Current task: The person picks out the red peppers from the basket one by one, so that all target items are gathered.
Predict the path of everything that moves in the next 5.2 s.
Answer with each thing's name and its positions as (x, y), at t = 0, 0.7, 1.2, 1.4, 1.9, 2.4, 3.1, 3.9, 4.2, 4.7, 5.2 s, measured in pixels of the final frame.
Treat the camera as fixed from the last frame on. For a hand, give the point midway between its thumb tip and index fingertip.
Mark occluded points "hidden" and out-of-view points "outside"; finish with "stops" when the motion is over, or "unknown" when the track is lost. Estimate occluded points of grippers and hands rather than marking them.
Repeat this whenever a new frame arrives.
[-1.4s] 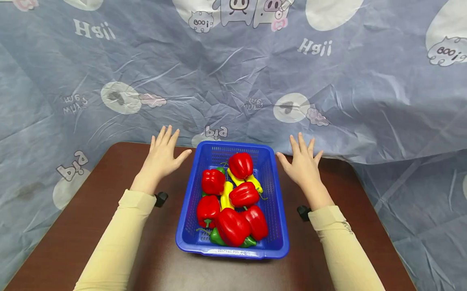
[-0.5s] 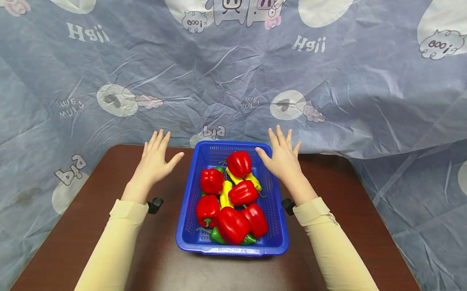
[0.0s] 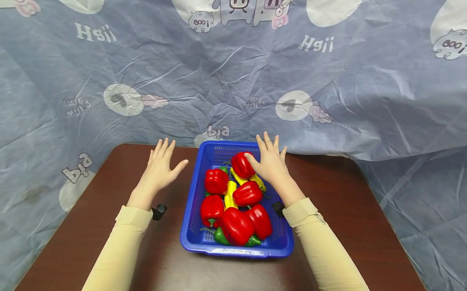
red bell pepper: (243, 165) (243, 165) (243, 165) (243, 165) (244, 165) (245, 165) (254, 153) (296, 154) (303, 163) (302, 173) (301, 180)
right hand: (257, 145) (252, 151) (253, 153) (253, 154) (253, 158) (255, 159) (266, 148) (309, 152) (316, 161) (316, 171) (314, 177)

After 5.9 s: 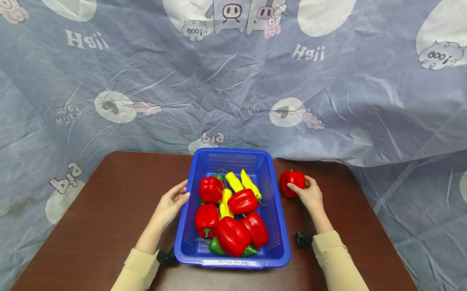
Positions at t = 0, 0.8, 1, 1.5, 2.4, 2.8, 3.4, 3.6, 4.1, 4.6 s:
right hand: (304, 180) (302, 181) (300, 182) (302, 183) (309, 172) (302, 158) (260, 178) (252, 183) (245, 196) (247, 201)

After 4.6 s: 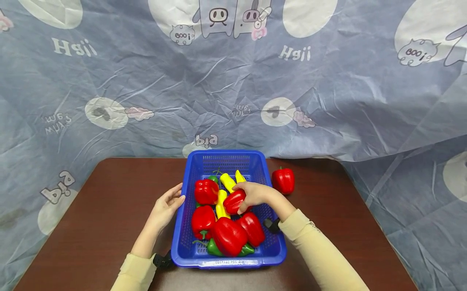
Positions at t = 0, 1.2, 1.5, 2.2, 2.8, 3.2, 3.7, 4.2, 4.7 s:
red bell pepper: (238, 201) (235, 189) (240, 180) (279, 160) (308, 163) (311, 172) (307, 179) stops
right hand: (241, 201) (240, 186) (247, 176) (288, 159) (318, 162) (321, 171) (316, 177) stops

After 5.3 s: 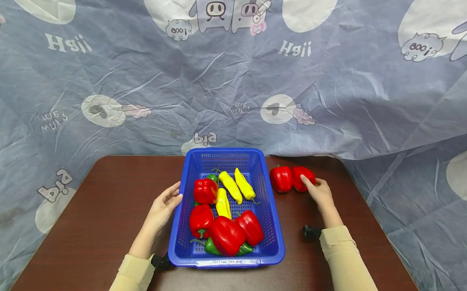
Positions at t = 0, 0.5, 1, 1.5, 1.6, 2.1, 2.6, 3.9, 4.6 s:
red bell pepper: (206, 192) (206, 192) (206, 192) (206, 192) (206, 192) (206, 192) (206, 192) (206, 190) (211, 180)
right hand: (316, 178) (319, 175) (312, 154) (280, 147) (270, 149) (234, 163) (217, 179) (212, 188) (220, 177)

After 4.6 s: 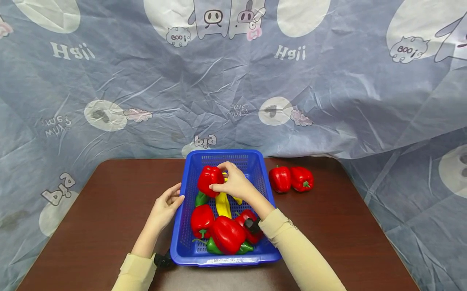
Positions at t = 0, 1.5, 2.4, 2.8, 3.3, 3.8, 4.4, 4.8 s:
red bell pepper: (211, 181) (295, 168) (295, 194) (295, 196) stops
right hand: (219, 178) (307, 164) (308, 188) (305, 191) (305, 192) (305, 193) (307, 190) (309, 180)

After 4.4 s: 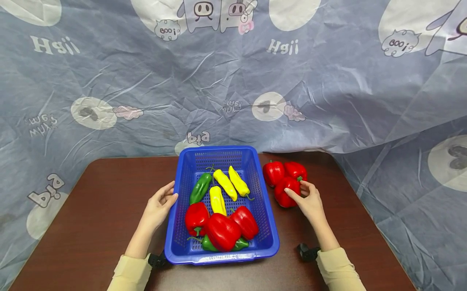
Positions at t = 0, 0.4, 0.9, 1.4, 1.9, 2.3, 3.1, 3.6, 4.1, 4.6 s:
large red bell pepper: (223, 232) (223, 232) (223, 232) (223, 232) (223, 232) (223, 232) (223, 232) (222, 231) (218, 225) (220, 202)
right hand: (301, 185) (303, 175) (290, 160) (253, 167) (226, 185) (216, 198) (218, 222) (218, 229) (218, 220) (224, 194)

